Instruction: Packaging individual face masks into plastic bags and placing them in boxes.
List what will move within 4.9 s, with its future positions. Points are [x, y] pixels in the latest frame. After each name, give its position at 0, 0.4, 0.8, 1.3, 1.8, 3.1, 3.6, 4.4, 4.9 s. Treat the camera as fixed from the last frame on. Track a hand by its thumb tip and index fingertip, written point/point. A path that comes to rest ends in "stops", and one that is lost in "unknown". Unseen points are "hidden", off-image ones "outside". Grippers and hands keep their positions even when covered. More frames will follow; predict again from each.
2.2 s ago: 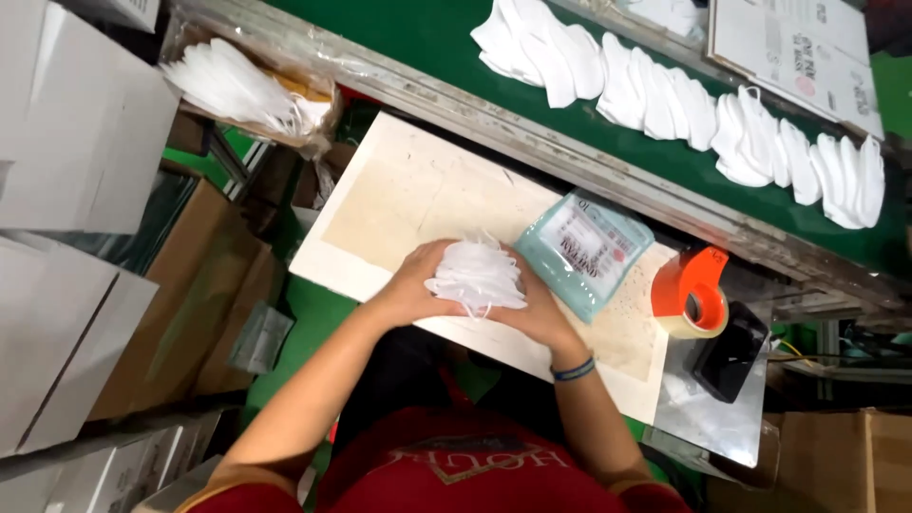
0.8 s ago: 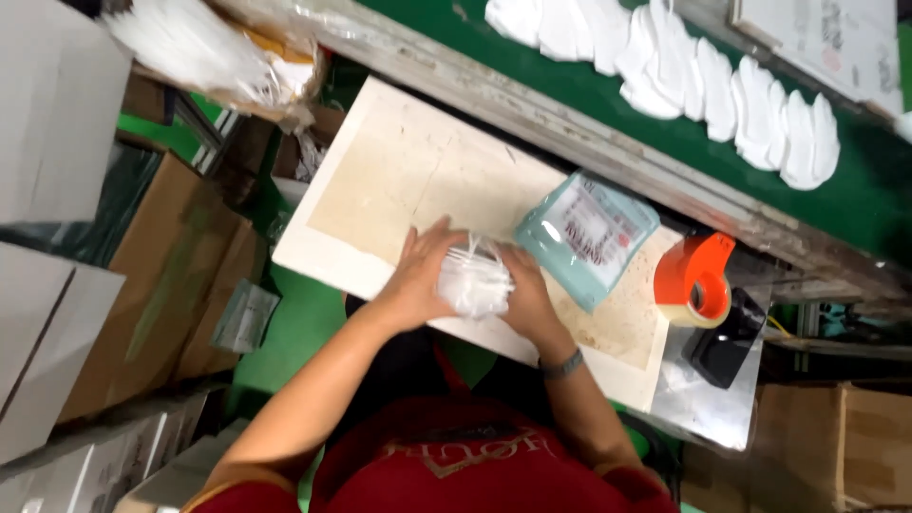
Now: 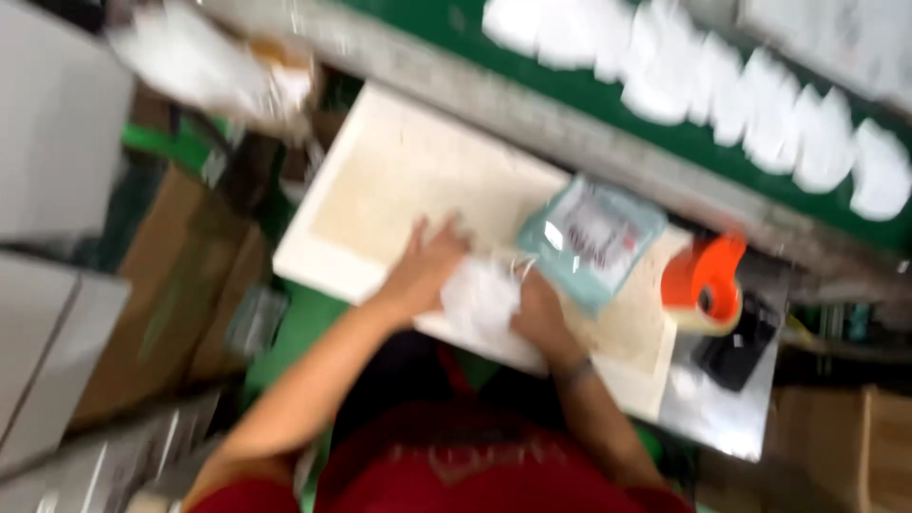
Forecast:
stack of white face masks: [482, 296] [509, 268] [508, 279] [402, 344] [515, 391] [547, 327] hidden hidden hidden
teal plastic mask bag: [593, 238] [593, 238] [593, 238] [593, 238] [579, 254] [547, 328] [542, 390] [501, 323] [418, 184]
left hand: [455, 308]/[470, 274] [487, 297]/[491, 263] [477, 302]/[484, 258] [445, 328]/[448, 308] [508, 389]/[526, 344] [515, 356]/[535, 334] [524, 362]/[522, 313] [445, 282]/[433, 271] [402, 36]/[385, 6]
right hand: [489, 312]/[494, 289] [515, 310]/[508, 291] [487, 314]/[493, 273] [553, 305]/[556, 293] [558, 302]/[560, 284] [515, 375]/[515, 338] [546, 363]/[537, 351] [545, 270]/[537, 271] [453, 129]/[475, 80]

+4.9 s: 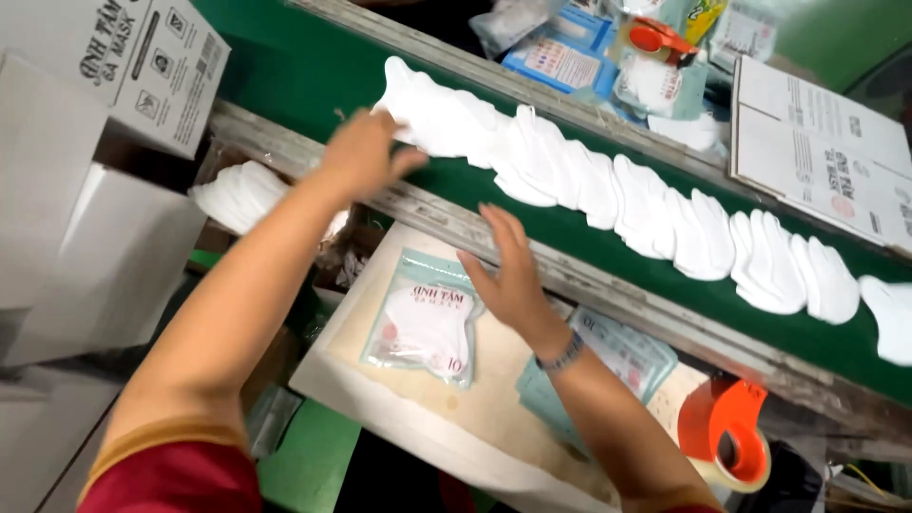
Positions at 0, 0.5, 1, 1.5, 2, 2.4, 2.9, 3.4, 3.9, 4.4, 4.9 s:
stack of white face masks: [428, 114] [470, 86] [513, 407] [517, 458] [514, 471] [570, 447] [509, 510] outside [517, 446] [510, 426] [530, 439]
teal plastic mask bag: [613, 363] [613, 363] [613, 363] [613, 363] [613, 363] [613, 363] [613, 363] [602, 373] [593, 449] [601, 428] [570, 434]
left hand: [421, 166]/[409, 138] [472, 113]/[437, 58] [487, 427]/[502, 362] [502, 471]/[508, 400] [503, 478]/[511, 426] outside/[534, 432] [494, 487]/[514, 436] outside/[529, 468] [503, 444]/[512, 411] [520, 430]/[527, 406] [535, 470]/[541, 424]
right hand: [464, 254]/[487, 211] [456, 158]/[494, 129] [575, 505]/[548, 395] [511, 494]/[554, 404] [501, 485]/[533, 416] [524, 487]/[528, 448] [575, 434]/[572, 413] [577, 413]/[571, 389] [586, 434]/[574, 417] [526, 461]/[540, 420] [536, 480]/[541, 432]

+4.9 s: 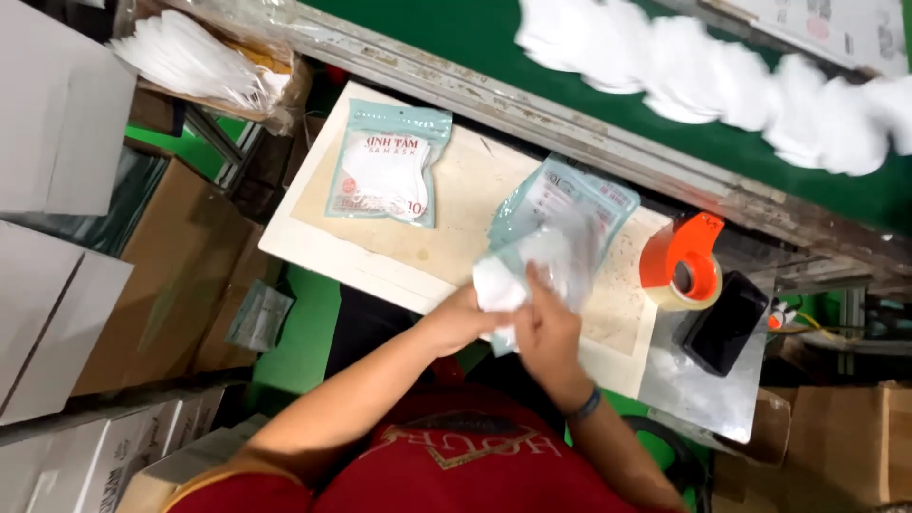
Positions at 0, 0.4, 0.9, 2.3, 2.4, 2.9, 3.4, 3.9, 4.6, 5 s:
teal plastic mask bag: [542, 271] [541, 378] [520, 352] [404, 155] [408, 167] [424, 176] stops
stack of white face masks: hidden hidden hidden outside outside outside [534, 210] [514, 323] [507, 319] [537, 324]
left hand: [512, 307]/[516, 272] [513, 388]/[532, 377] [508, 326]/[502, 318] [432, 161]/[425, 125] [446, 125]/[431, 94] [538, 40]/outside [498, 251]/[508, 204] [499, 341]/[506, 279] [495, 332]/[502, 282] [495, 365]/[517, 301]
right hand: [512, 312]/[514, 269] [520, 353]/[522, 313] [533, 322]/[535, 321] [491, 94]/[512, 58] [512, 76]/[536, 46] [523, 61]/[536, 61] [560, 279]/[566, 216] [500, 329]/[524, 277] [502, 330]/[513, 286] [517, 347]/[520, 313]

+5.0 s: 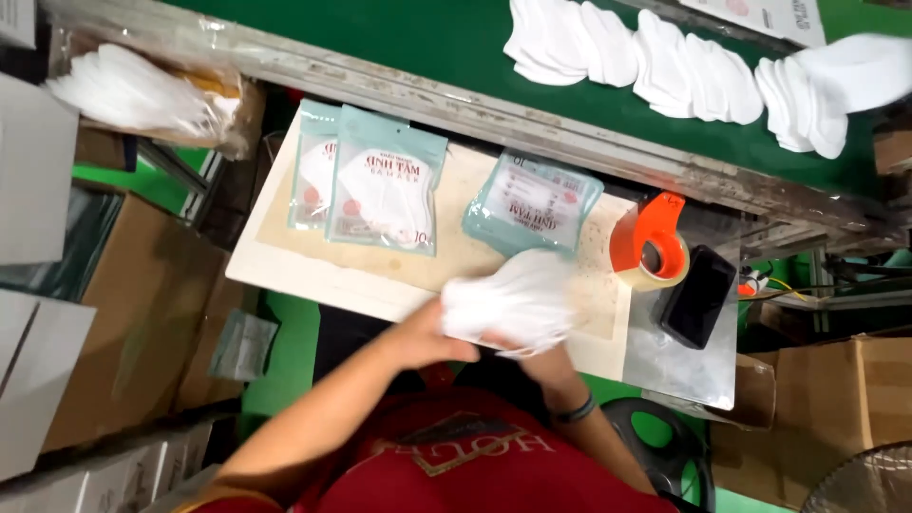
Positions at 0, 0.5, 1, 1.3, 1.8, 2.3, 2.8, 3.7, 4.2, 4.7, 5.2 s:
stack of white face masks: [510, 304] [499, 348] [501, 342] [475, 286] [472, 279] [454, 271] [466, 264] hidden hidden hidden hidden
teal plastic mask bag: [534, 205] [534, 205] [539, 209] [524, 258] [534, 240] [510, 238] [514, 247] [505, 347] [490, 353] [492, 335] [465, 312]
left hand: [475, 350]/[491, 285] [479, 342]/[497, 287] [496, 340]/[510, 305] [461, 283]/[468, 261] [478, 280]/[478, 251] [466, 278]/[465, 254] [478, 275]/[471, 248] [492, 333]/[485, 314] [474, 327]/[465, 320] [465, 312]/[457, 284] [444, 282]/[431, 273]
right hand: [498, 332]/[498, 298] [528, 279]/[527, 260] [526, 244]/[517, 230] [534, 256]/[519, 247] [493, 280]/[496, 250] [486, 292]/[488, 245] [500, 288]/[504, 247] [521, 332]/[517, 318] [526, 312]/[527, 316] [545, 294]/[540, 293] [507, 277]/[504, 274]

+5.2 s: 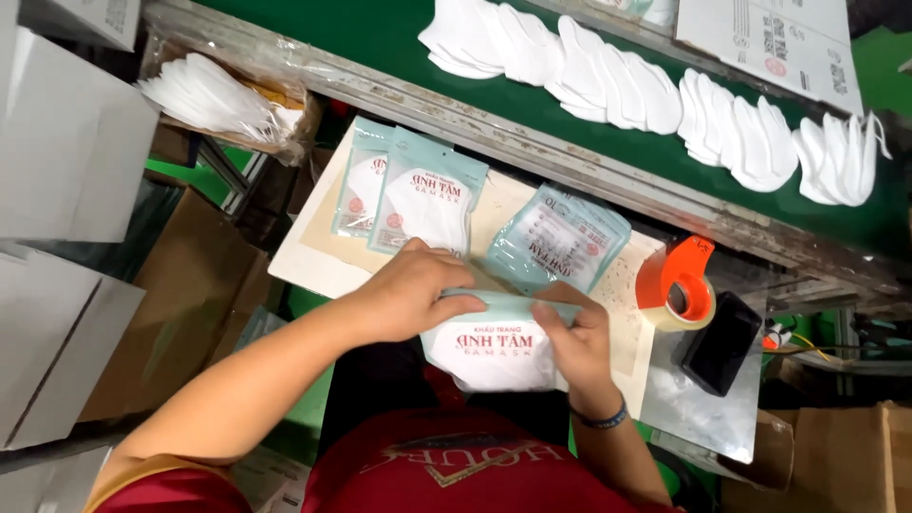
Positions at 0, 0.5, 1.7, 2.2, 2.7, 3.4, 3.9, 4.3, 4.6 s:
teal plastic mask bag: [497, 339] [480, 215] stops
stack of white face masks: [489, 40] [489, 40] [486, 296] [512, 331] [492, 314] [505, 353] [472, 391] [493, 398] [493, 405]
teal plastic mask bag: [557, 241] [557, 241] [557, 241] [557, 241] [557, 241] [557, 241] [578, 236] [558, 271] [545, 268]
left hand: [476, 309]/[464, 299] [461, 112]/[443, 78] [461, 309]/[475, 260] [483, 330]/[509, 289] [484, 344]/[488, 284] [479, 392]/[490, 313] [448, 394]/[464, 378] [474, 405]/[489, 386] [468, 400]/[493, 383]
right hand: [534, 311]/[531, 308] [531, 143]/[550, 118] [528, 357]/[515, 284] [510, 361]/[516, 290] [489, 346]/[503, 295] [514, 350]/[510, 320] [567, 264]/[570, 265] [531, 336]/[533, 323] [538, 314]/[534, 299]

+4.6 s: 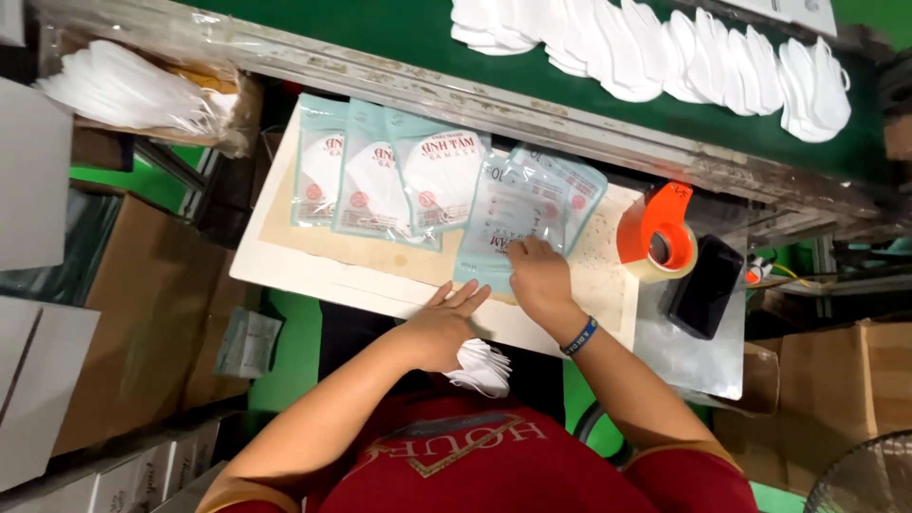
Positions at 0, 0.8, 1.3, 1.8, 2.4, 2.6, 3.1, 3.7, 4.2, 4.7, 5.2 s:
teal plastic mask bag: [370, 177] [370, 177] [370, 177] [370, 177] [370, 177] [370, 177] [370, 177] [370, 177] [370, 177] [370, 177] [417, 171]
teal plastic mask bag: [440, 172] [440, 172] [440, 172] [440, 172] [440, 172] [440, 172] [440, 172] [440, 193] [211, 431] outside hidden
stack of white face masks: [480, 368] [456, 298] [437, 286] [480, 277] hidden hidden hidden hidden hidden hidden hidden
teal plastic mask bag: [513, 221] [531, 277] [519, 284] [473, 297] [481, 384] [481, 368] [468, 356] [437, 185] outside outside outside
left hand: [455, 366]/[479, 345] [458, 289]/[458, 269] [454, 282]/[452, 269] [468, 300]/[476, 294] [476, 343]/[470, 299] [473, 339]/[465, 332] [450, 315]/[434, 312] [436, 194]/[384, 157] [300, 419]/[266, 377] outside [276, 317]/[251, 286]
right hand: [516, 270]/[510, 256] [487, 289]/[488, 256] [459, 303]/[464, 262] [443, 343]/[439, 311] [501, 329]/[489, 318] [500, 328]/[493, 325] [508, 305]/[503, 298] [471, 178]/[469, 169] [420, 370]/[374, 321] [340, 365]/[309, 351] [438, 170]/[472, 146]

